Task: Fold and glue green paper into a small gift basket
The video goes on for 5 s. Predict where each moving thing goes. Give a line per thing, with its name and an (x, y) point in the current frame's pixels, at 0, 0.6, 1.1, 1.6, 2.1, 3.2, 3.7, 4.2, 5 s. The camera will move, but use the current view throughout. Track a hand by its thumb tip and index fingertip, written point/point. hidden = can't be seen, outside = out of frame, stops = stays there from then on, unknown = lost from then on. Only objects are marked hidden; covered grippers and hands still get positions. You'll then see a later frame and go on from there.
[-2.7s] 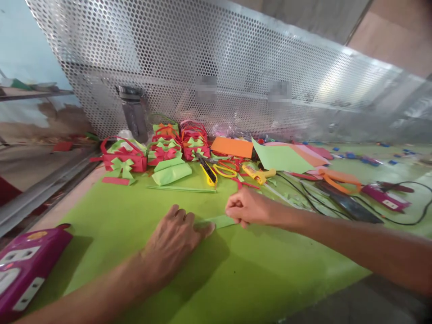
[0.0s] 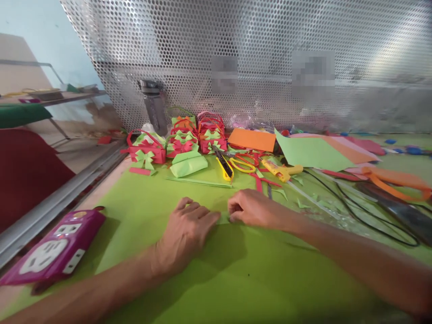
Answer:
folded green paper strip: (224, 219) (210, 218) (207, 220) (207, 220) (207, 221) (218, 217) (210, 219) (210, 220) (221, 213)
left hand: (213, 218)/(218, 220) (189, 221)/(185, 232) (181, 216)/(175, 230) (181, 219)/(173, 231) (179, 221)/(173, 231) (187, 224)/(222, 223) (150, 239)/(185, 226) (149, 225)/(163, 219) (225, 226)/(205, 230)

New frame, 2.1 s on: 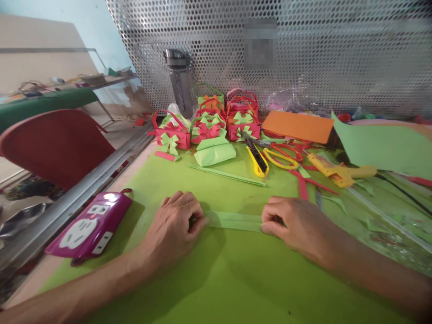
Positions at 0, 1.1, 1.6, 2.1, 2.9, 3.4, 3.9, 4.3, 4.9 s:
folded green paper strip: (234, 221) (246, 218) (237, 220) (237, 220) (251, 216) (245, 222) (235, 220) (244, 217) (250, 215)
left hand: (202, 217)/(195, 226) (210, 220)/(251, 227) (171, 231)/(208, 224) (169, 221)/(185, 214) (256, 234)/(231, 234) (228, 231)/(210, 233) (187, 222)/(165, 228) (233, 241)/(234, 242) (243, 226)/(239, 224)
right hand: (267, 223)/(271, 232) (264, 223)/(261, 216) (268, 223)/(264, 218) (265, 222)/(263, 219) (265, 224)/(266, 225) (269, 224)/(269, 228) (267, 223)/(268, 227) (256, 217)/(262, 220) (290, 235)/(279, 237)

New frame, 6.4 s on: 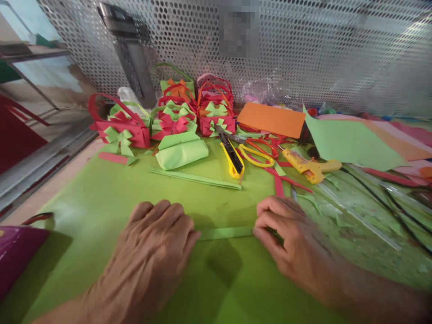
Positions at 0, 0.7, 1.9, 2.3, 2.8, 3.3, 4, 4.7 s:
folded green paper strip: (217, 234) (214, 233) (217, 234) (226, 229) (216, 233) (208, 234) (216, 228) (214, 232)
left hand: (195, 228)/(186, 243) (188, 232)/(194, 236) (196, 238)/(209, 236) (190, 233)/(206, 235) (195, 240)/(205, 238) (196, 241)/(202, 242) (189, 236)/(197, 244) (198, 242)/(202, 245)
right hand: (261, 224)/(265, 242) (260, 221)/(264, 235) (249, 242)/(217, 237) (287, 236)/(253, 230) (231, 232)/(233, 242) (210, 242)/(231, 238) (264, 224)/(276, 228) (236, 227)/(247, 228)

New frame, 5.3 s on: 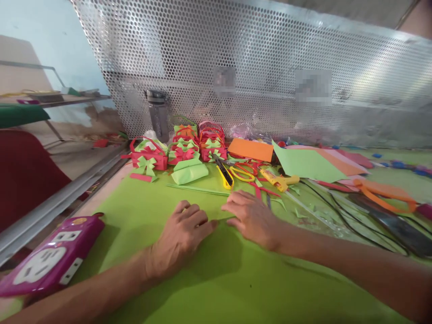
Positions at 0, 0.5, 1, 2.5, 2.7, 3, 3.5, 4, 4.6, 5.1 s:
folded green paper strip: (220, 221) (213, 226) (205, 228) (205, 228) (208, 227) (220, 226) (216, 226) (216, 225) (222, 223) (223, 223)
left hand: (212, 224)/(214, 227) (195, 223)/(194, 233) (178, 233)/(181, 239) (177, 227)/(178, 224) (177, 224)/(196, 208) (177, 246)/(214, 223) (169, 247)/(197, 224) (139, 239)/(170, 225) (215, 224)/(203, 226) (219, 226)/(202, 223)
right hand: (229, 221)/(226, 216) (234, 225)/(235, 232) (232, 223)/(237, 235) (230, 220)/(233, 221) stops

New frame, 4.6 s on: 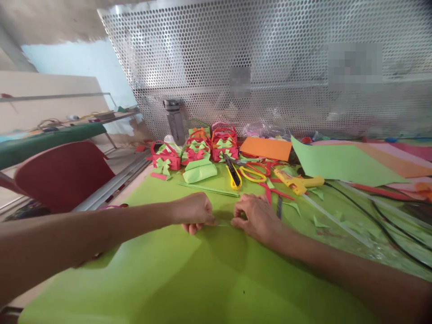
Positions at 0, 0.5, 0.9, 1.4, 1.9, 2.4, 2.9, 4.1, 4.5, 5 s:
folded green paper strip: (224, 223) (225, 223) (222, 221) (221, 221) (224, 221) (231, 219) (224, 221) (226, 218) (226, 215) (223, 200)
left hand: (217, 223)/(204, 224) (220, 226)/(204, 221) (203, 220)/(191, 220) (189, 217)/(176, 216) (213, 211)/(199, 213) (230, 223)/(215, 225) (210, 215)/(197, 221) (201, 218)/(205, 219) (209, 218)/(214, 224) (187, 205)/(194, 215)
right hand: (235, 220)/(239, 224) (233, 222)/(238, 225) (235, 221)/(241, 227) (235, 222)/(241, 226) (235, 221)/(241, 225) (236, 222)/(237, 220) (237, 221)/(239, 222) (232, 227)/(236, 226) (236, 219)/(229, 222) (249, 200)/(239, 206)

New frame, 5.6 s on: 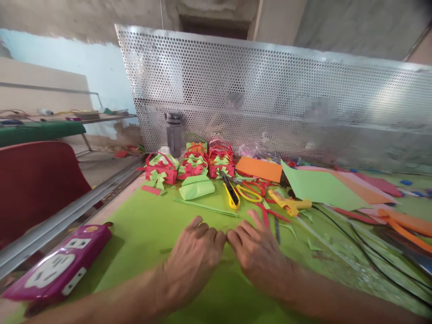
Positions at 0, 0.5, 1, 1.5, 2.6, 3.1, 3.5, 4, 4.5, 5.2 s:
folded green paper strip: (226, 238) (225, 220) (222, 216) (221, 227) (221, 240) stops
green paper basket body: (196, 187) (196, 187) (196, 187) (196, 187) (196, 189) (192, 187) (189, 189) (187, 190) (182, 191) (185, 194)
left hand: (213, 241)/(216, 252) (191, 223)/(201, 231) (177, 219)/(188, 226) (172, 207)/(185, 197) (185, 199)/(184, 193) (187, 202)/(185, 192) (187, 203)/(186, 193) (184, 198)/(181, 191) (180, 199)/(181, 193) (175, 195)/(175, 188)
right hand: (239, 240)/(232, 246) (260, 225)/(246, 228) (259, 215)/(255, 225) (236, 235)/(246, 251) (208, 186)/(210, 186) unknown

